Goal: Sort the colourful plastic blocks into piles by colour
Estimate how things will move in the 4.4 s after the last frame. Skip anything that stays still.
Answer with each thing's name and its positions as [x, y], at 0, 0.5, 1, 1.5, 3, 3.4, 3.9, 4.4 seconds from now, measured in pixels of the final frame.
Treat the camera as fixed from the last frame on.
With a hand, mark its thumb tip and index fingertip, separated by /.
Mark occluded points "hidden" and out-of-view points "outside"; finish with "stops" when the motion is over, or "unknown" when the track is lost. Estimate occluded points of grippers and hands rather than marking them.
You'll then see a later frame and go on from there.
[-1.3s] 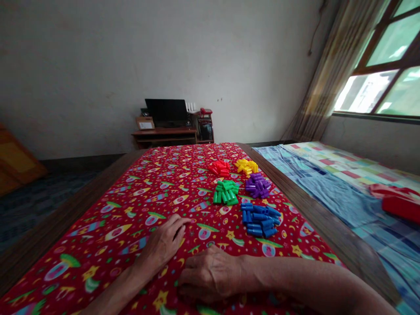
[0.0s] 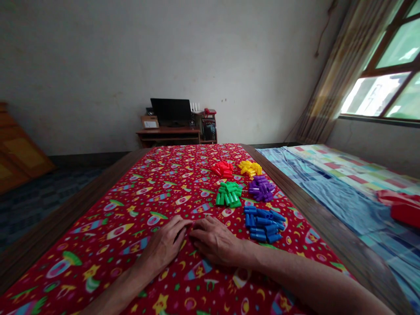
heap of colourful plastic blocks: [247, 195] [247, 195] [247, 195] [244, 198] [196, 195] [193, 196] [192, 201] [189, 204]
left hand: [186, 227]/[193, 225] [186, 228]/[194, 225] [185, 228]/[194, 223] [188, 229]/[197, 221] [153, 190]/[158, 182] [135, 191]/[143, 187] [138, 192]/[144, 189] [140, 191]/[148, 188]
right hand: [193, 245]/[189, 241] [194, 250]/[189, 248] [276, 163]/[265, 168] [256, 173]/[244, 178] [245, 151]/[235, 161] [222, 149]/[217, 155] [193, 156]/[192, 162] unknown

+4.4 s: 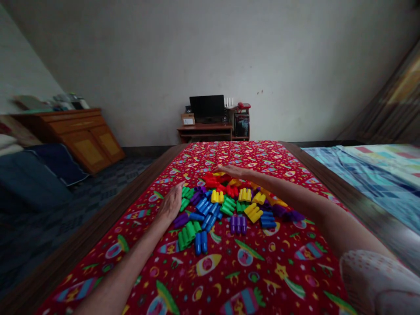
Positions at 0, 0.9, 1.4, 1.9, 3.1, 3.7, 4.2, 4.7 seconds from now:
heap of colourful plastic blocks: [223, 206] [219, 214] [193, 222] [172, 222] [169, 235] [165, 228] [176, 225] [161, 238]
green plastic block: hidden hidden hidden hidden hidden [195, 309] [181, 280] [181, 280]
left hand: [179, 186]/[186, 182] [195, 194]/[199, 192] outside/[237, 280] [200, 235]/[207, 226] [173, 189]/[182, 187] [171, 273]/[179, 241] [145, 219]/[157, 205] outside

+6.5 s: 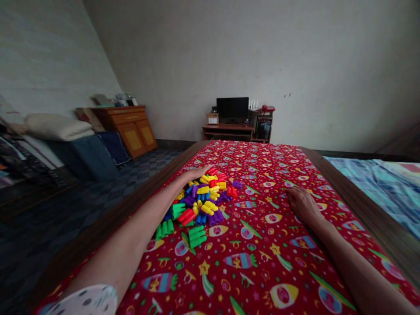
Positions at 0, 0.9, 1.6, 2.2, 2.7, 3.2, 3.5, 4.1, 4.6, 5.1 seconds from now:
heap of colourful plastic blocks: hidden [210, 212] [240, 219] [244, 219] [261, 208] [251, 198] [250, 189] [250, 200] [247, 198] [247, 198]
purple plastic block: hidden hidden hidden hidden hidden hidden hidden [283, 187] [316, 186] [314, 179]
right hand: [288, 194]/[282, 193] [287, 194]/[282, 192] [287, 193]/[281, 192] [289, 193]/[282, 194] [293, 194]/[283, 191] [295, 193]/[285, 189] [296, 192]/[286, 189] [284, 190]/[281, 189] [318, 187]/[318, 188] [319, 180]/[316, 181]

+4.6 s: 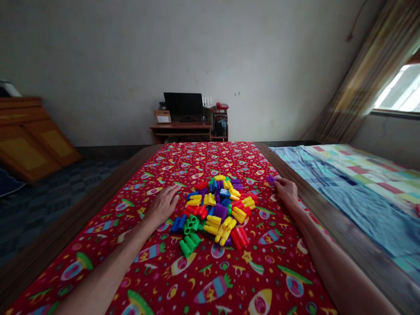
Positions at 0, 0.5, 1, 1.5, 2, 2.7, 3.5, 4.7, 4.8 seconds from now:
purple plastic block: [238, 186] [238, 186] [239, 186] [257, 190] [257, 190] [258, 176] stops
purple plastic block: [235, 182] [235, 182] [238, 181] [263, 171] hidden hidden hidden hidden hidden
right hand: [272, 180]/[272, 181] [272, 174]/[270, 175] [237, 189]/[233, 181] [259, 175]/[260, 172] [274, 170]/[273, 169] [259, 179]/[257, 178] [228, 189]/[223, 187] [211, 197]/[207, 186] [214, 192]/[209, 185]

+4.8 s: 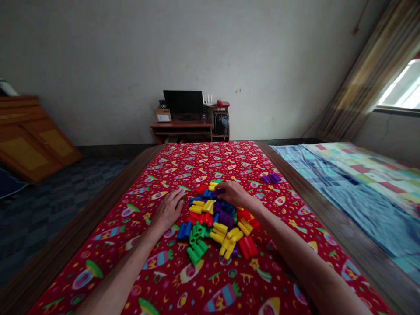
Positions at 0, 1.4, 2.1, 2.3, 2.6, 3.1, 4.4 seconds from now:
purple plastic block: [221, 192] [270, 176] hidden hidden hidden hidden hidden
purple plastic block: [218, 207] [218, 207] [263, 175] [268, 177] [270, 177] [270, 177] hidden
yellow plastic block: [227, 249] [227, 249] [227, 249] [227, 249] [227, 249] [228, 264] [223, 281]
left hand: [182, 201]/[187, 194] [182, 201]/[188, 194] [182, 201]/[187, 194] [182, 201]/[186, 194] [187, 199]/[193, 195] [209, 196]/[209, 192] [210, 208]/[212, 203]
right hand: [219, 197]/[214, 189] [216, 213]/[213, 210] [262, 173]/[258, 174] [271, 173]/[267, 172] [235, 182]/[231, 186] [218, 200]/[212, 203] [268, 170]/[267, 171]

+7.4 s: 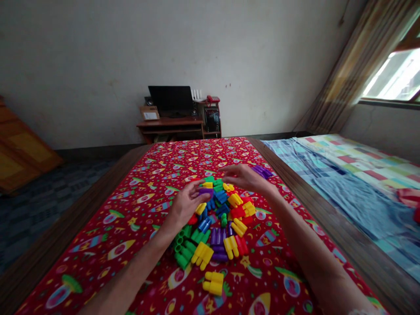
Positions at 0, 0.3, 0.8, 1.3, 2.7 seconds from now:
purple plastic block: [205, 191] [211, 185] [265, 170] [261, 170] [261, 170]
purple plastic block: [218, 236] [218, 236] [218, 236] [222, 239] [218, 208]
left hand: [212, 193]/[206, 183] [207, 187]/[206, 185] [221, 236]/[226, 215] [221, 254]/[223, 233] [216, 212]/[219, 207]
right hand: [224, 179]/[218, 176] [215, 185]/[210, 186] [268, 168]/[266, 171] [261, 160]/[258, 163] [263, 156]/[258, 153]

